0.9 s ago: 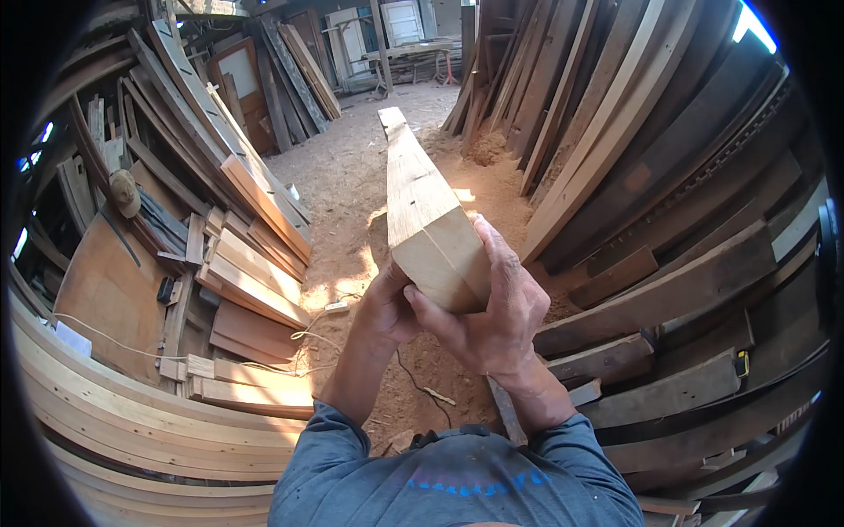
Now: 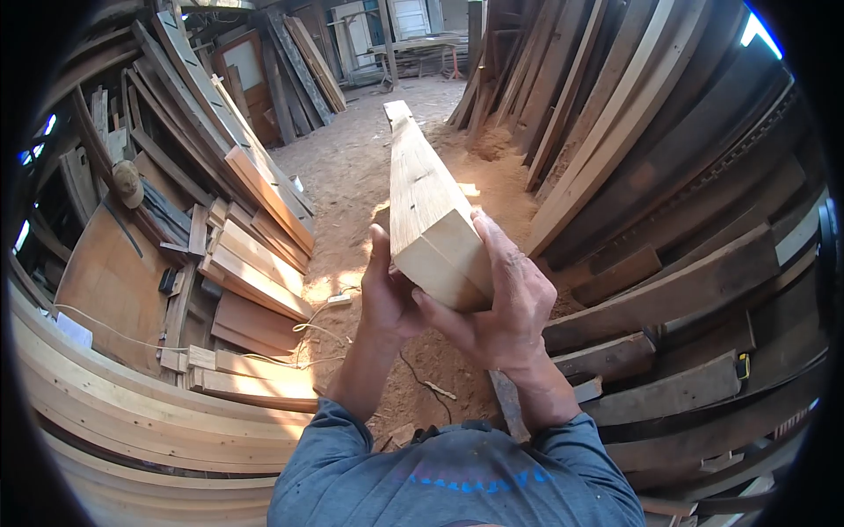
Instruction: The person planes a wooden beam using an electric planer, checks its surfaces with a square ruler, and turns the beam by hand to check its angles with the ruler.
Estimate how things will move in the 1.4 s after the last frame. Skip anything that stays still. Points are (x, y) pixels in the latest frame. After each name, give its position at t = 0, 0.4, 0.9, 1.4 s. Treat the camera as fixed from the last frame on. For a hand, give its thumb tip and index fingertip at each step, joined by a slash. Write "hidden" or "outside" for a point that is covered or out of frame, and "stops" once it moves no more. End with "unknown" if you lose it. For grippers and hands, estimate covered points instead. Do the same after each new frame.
long pale wooden beam: (430, 206) (409, 207) (405, 205) (404, 215)
left hand: (362, 231)/(436, 210) (363, 245)/(429, 215) (364, 237)/(435, 206) (358, 253)/(429, 219)
right hand: (423, 296)/(482, 216) (423, 305)/(445, 222) (427, 296)/(451, 208) (426, 313)/(443, 233)

